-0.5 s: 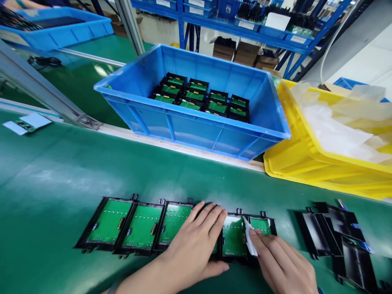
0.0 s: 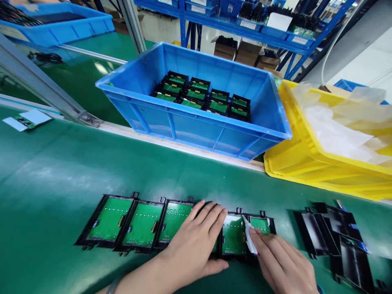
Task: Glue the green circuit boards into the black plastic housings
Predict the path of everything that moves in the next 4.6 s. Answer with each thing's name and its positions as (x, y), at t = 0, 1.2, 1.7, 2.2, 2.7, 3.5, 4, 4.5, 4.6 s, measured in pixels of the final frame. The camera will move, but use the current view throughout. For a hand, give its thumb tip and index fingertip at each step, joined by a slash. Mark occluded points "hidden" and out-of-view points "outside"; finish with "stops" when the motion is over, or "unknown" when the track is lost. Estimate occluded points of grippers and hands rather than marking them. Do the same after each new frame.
white glue tube with red label: (251, 238) (251, 240) (250, 241) (284, 231) (246, 245) (241, 242) (242, 241) stops
left hand: (232, 264)/(228, 212) (232, 266)/(229, 212) (232, 265)/(228, 212) (232, 264)/(229, 212) (222, 260)/(229, 212) stops
right hand: (262, 252)/(249, 232) (262, 253)/(248, 236) (261, 252)/(249, 236) (278, 230)/(276, 227) (242, 245)/(239, 248) (238, 243)/(237, 247) (239, 241)/(243, 250) (240, 238)/(242, 246) (240, 239)/(242, 246)

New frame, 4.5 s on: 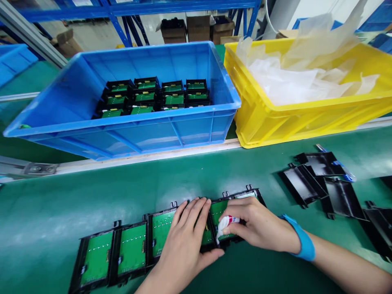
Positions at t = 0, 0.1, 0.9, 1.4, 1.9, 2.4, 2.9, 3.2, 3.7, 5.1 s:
white glue tube with red label: (226, 225) (226, 225) (234, 215) (204, 231) (197, 232) stops
left hand: (219, 246)/(212, 203) (219, 247)/(212, 203) (196, 264)/(185, 201) (192, 262)/(182, 211) unknown
right hand: (223, 226)/(228, 231) (223, 226)/(228, 231) (231, 215)/(233, 220) (220, 237)/(198, 227) (206, 243)/(196, 227) (205, 242)/(195, 227) (207, 242)/(196, 226) (208, 244)/(196, 227) (208, 244)/(197, 229) (203, 238)/(196, 228)

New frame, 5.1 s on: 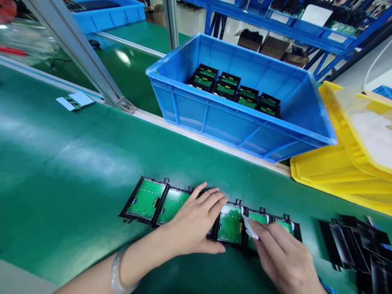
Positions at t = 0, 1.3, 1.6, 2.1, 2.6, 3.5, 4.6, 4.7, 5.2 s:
white glue tube with red label: (252, 229) (236, 232) (235, 230) (236, 227) (237, 226) (237, 224) (258, 222) (258, 224) (218, 218)
left hand: (228, 252)/(230, 201) (227, 255)/(233, 198) (226, 256)/(233, 199) (227, 255)/(234, 198) (227, 255)/(233, 199) (228, 254)/(236, 199) (202, 253)/(217, 188) (193, 246)/(210, 187) (196, 239)/(203, 192)
right hand: (259, 236)/(248, 223) (233, 232)/(231, 235) (232, 232)/(232, 235) (234, 226)/(238, 236) (234, 226)/(240, 234) (236, 224)/(240, 232) (258, 222)/(252, 227) (257, 224)/(252, 228) (226, 230)/(217, 213)

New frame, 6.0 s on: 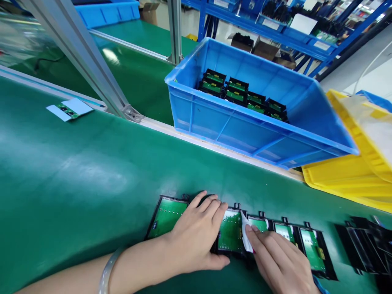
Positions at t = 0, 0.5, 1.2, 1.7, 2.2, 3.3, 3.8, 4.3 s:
white glue tube with red label: (247, 234) (247, 237) (247, 238) (247, 238) (247, 240) (289, 225) (241, 238) (236, 237)
left hand: (231, 263)/(227, 206) (231, 263)/(229, 206) (231, 262)/(228, 206) (231, 262)/(228, 206) (231, 262)/(228, 206) (230, 262)/(227, 206) (227, 264)/(228, 205) (226, 255)/(230, 206)
right hand: (257, 249)/(244, 229) (257, 251)/(245, 232) (259, 252)/(245, 233) (259, 253)/(245, 233) (258, 257)/(245, 236) (286, 227)/(283, 223) (234, 238)/(233, 242) (233, 237)/(233, 244)

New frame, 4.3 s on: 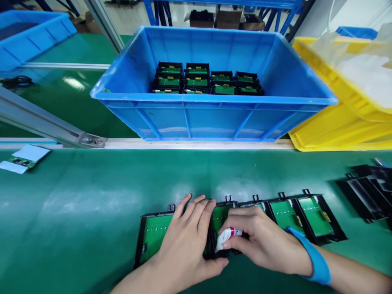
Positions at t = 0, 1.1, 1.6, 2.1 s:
white glue tube with red label: (227, 237) (227, 231) (227, 231) (224, 255)
right hand: (223, 239)/(224, 246) (223, 234)/(238, 241) (224, 232)/(234, 242) (228, 244)/(227, 252)

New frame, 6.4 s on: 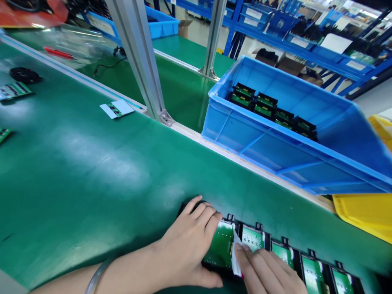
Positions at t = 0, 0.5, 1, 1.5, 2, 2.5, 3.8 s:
white glue tube with red label: hidden (234, 239) (290, 252) (230, 258) (223, 257) (225, 254) (224, 260)

